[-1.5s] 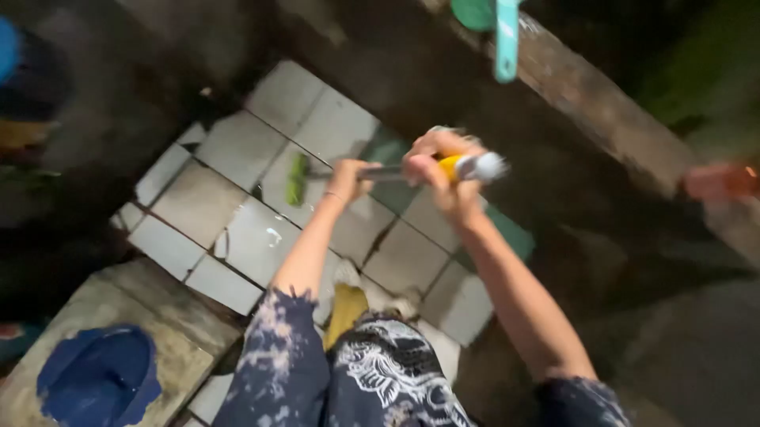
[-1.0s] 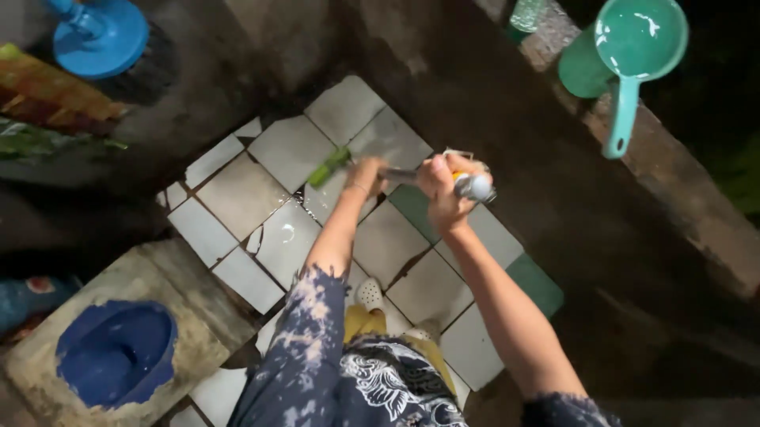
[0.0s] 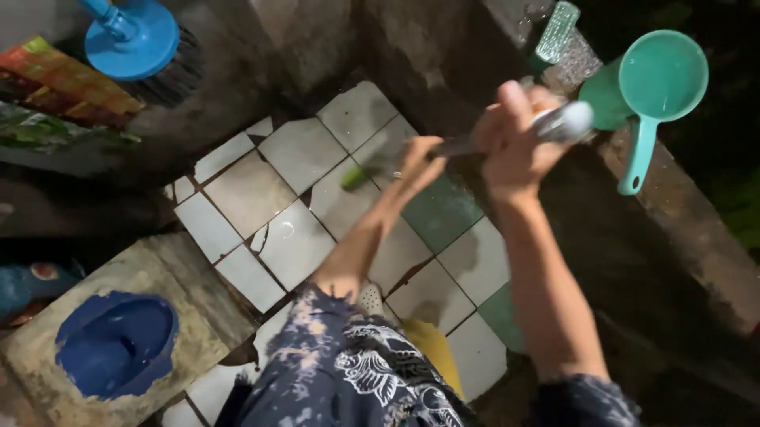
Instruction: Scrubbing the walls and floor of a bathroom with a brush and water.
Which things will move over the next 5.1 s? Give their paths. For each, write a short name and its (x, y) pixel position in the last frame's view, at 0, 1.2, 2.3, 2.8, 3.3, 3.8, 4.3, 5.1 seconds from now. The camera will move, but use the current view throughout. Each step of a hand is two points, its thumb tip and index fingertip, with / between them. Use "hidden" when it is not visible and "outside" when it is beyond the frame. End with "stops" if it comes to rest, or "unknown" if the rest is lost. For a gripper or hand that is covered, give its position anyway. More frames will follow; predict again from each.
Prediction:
long-handled green scrub brush: (442, 149) (455, 135) (418, 134) (361, 147) (356, 162) (347, 158) (320, 106) (343, 127)
left hand: (450, 147)/(445, 151) (448, 119)/(435, 138) (421, 125)/(418, 137) (370, 141)/(363, 146) (369, 165)/(360, 158) (362, 152)/(346, 149) (335, 91)/(335, 103) (360, 115)/(358, 122)
right hand: (512, 90)/(511, 128) (533, 114)/(541, 147) (469, 62)/(499, 81) (442, 109)/(462, 125) (437, 112)/(426, 145) (417, 34)/(426, 69) (292, 36)/(320, 60) (303, 50)/(353, 58)

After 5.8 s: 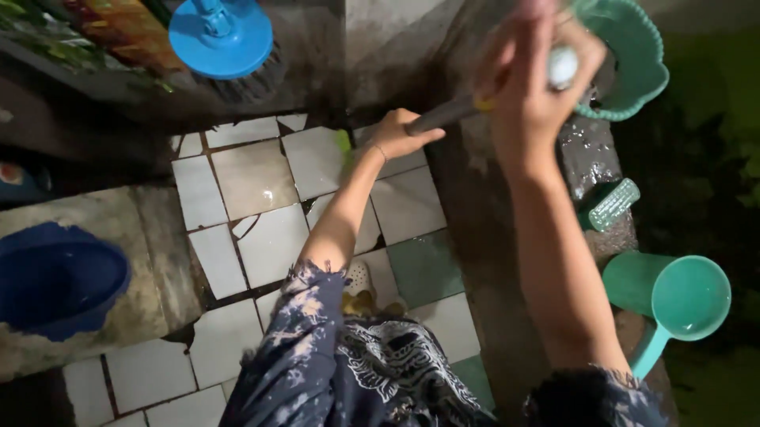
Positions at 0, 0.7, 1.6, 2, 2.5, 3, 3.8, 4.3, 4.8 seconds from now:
long-handled green scrub brush: (422, 123) (430, 139) (402, 143) (382, 138) (451, 152) (422, 136) (411, 122) (456, 111) (466, 106)
left hand: (440, 131)/(423, 132) (428, 142)/(423, 133) (401, 148)/(398, 144) (384, 150)/(376, 153) (468, 169)/(441, 176) (422, 135)/(416, 138) (406, 122)/(400, 128) (467, 113)/(460, 108) (475, 111)/(463, 116)
right hand: (536, 14)/(505, 51) (512, 106)/(487, 142) (512, 97)/(484, 129) (431, 93)/(425, 132) (507, 23)/(495, 63) (498, 100)/(489, 149) (518, 51)/(514, 108) (496, 20)/(498, 74) outside/(599, 54)

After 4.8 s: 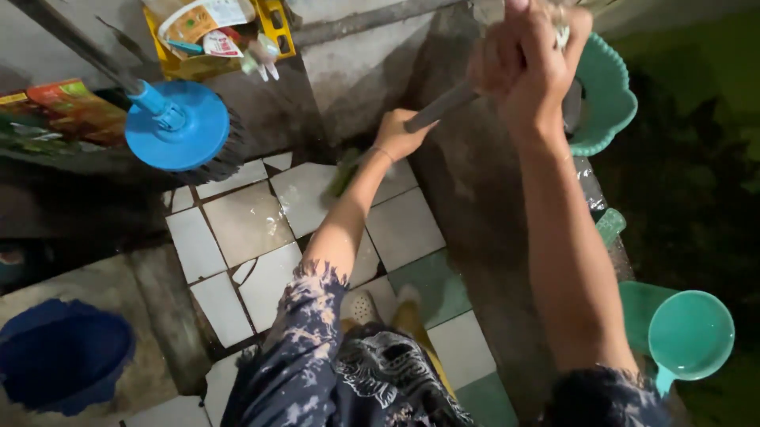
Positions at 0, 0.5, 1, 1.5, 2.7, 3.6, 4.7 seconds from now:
long-handled green scrub brush: (419, 120) (382, 146) (386, 159) (332, 176) (283, 204) (223, 274) (294, 214)
left hand: (437, 120)/(427, 126) (386, 146)/(382, 149) (398, 162)/(386, 168) (358, 176)/(348, 185) (307, 193)/(309, 201) (246, 265)/(247, 263) (317, 199)/(319, 205)
right hand: (534, 2)/(523, 64) (454, 85)/(460, 133) (422, 82)/(421, 124) (380, 49)/(398, 113) (230, 87)/(268, 119) (222, 189)/(257, 218) (301, 113)/(318, 128)

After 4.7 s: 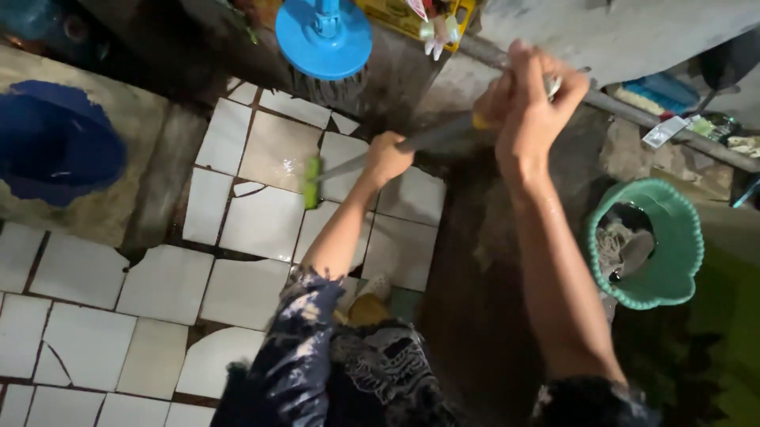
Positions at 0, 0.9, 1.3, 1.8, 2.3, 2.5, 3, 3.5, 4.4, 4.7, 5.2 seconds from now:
long-handled green scrub brush: (408, 145) (462, 142) (476, 141) (478, 145) (552, 201) (492, 164) (452, 134) (425, 112) (461, 115) (483, 131) (520, 204)
mint green water dipper: outside outside outside outside outside outside outside outside outside outside (680, 329)
left hand: (413, 144)/(410, 150) (469, 147)/(455, 144) (469, 137)/(457, 141) (476, 138)/(463, 142) (538, 200)/(532, 195) (483, 155)/(469, 160) (451, 133)/(447, 131) (426, 114)/(421, 110) (478, 123)/(463, 109) (503, 141)/(483, 145) (538, 218)/(518, 216)
right hand: (527, 46)/(532, 69) (576, 66)/(548, 116) (615, 68)/(572, 121) (571, 148)/(540, 178) (706, 162)/(665, 208) (593, 166)/(561, 195) (521, 87)/(509, 133) (483, 67)/(468, 114) (630, 117)/(600, 98) (609, 257)/(619, 271) (608, 302)/(585, 308)

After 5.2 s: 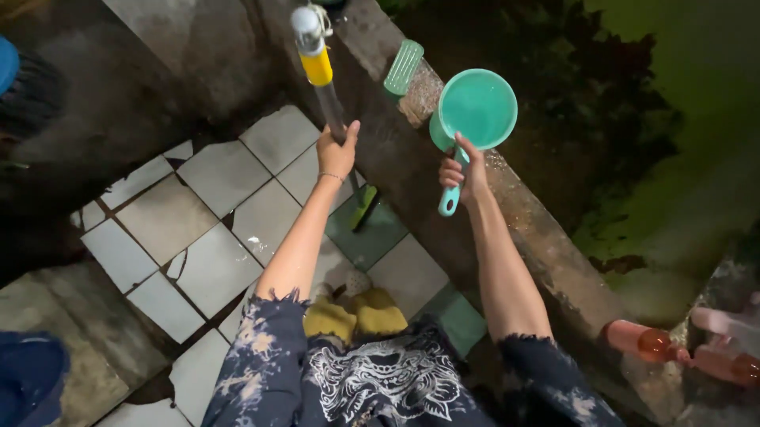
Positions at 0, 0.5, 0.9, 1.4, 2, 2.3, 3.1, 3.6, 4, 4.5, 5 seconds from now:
long-handled green scrub brush: (337, 128) (350, 146) (297, 162) (233, 187) (225, 212) (223, 213) (215, 213) (217, 206) (231, 201) (264, 188) (340, 156)
mint green water dipper: (475, 115) (392, 102) (312, 109) (305, 156) (319, 159) (314, 153) (310, 146) (317, 160) (307, 152) (295, 128) (423, 55)
left hand: (358, 126)/(348, 137) (375, 153)/(363, 154) (320, 167)/(314, 169) (258, 179)/(254, 187) (248, 204)/(247, 208) (247, 205)/(246, 210) (241, 206)/(240, 209) (241, 199)/(239, 202) (256, 195)/(256, 203) (282, 191)/(280, 195) (353, 161)/(346, 156)
right hand: (460, 133)/(452, 152) (381, 151)/(374, 149) (328, 151)/(341, 165) (334, 189)/(345, 196) (339, 188)/(348, 196) (335, 183)/(347, 195) (333, 181)/(348, 180) (343, 196)/(354, 189) (338, 188)/(349, 181) (333, 173)/(344, 161) (409, 107)/(428, 95)

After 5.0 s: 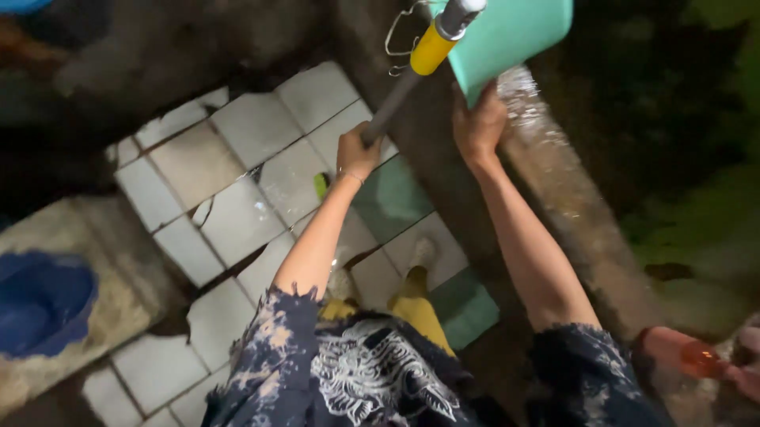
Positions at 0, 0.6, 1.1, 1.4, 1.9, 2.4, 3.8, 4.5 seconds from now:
long-handled green scrub brush: (376, 126) (460, 109) (481, 106) (481, 106) (434, 79) (375, 67) (69, 111) outside
mint green water dipper: (508, 31) (578, 113) (521, 168) (502, 115) outside outside (599, 79) hidden
left hand: (386, 132)/(379, 125) (477, 50)/(481, 52) (510, 75)/(504, 69) (509, 84)/(503, 78) (419, 80)/(428, 96) (392, 77)/(386, 84) (52, 51)/(50, 70) outside
right hand: (457, 85)/(480, 75) (531, 148)/(535, 150) (493, 178)/(496, 180) (485, 141)/(480, 148) (493, 58)/(494, 68) (422, 58)/(419, 63) (203, 151)/(201, 137) outside

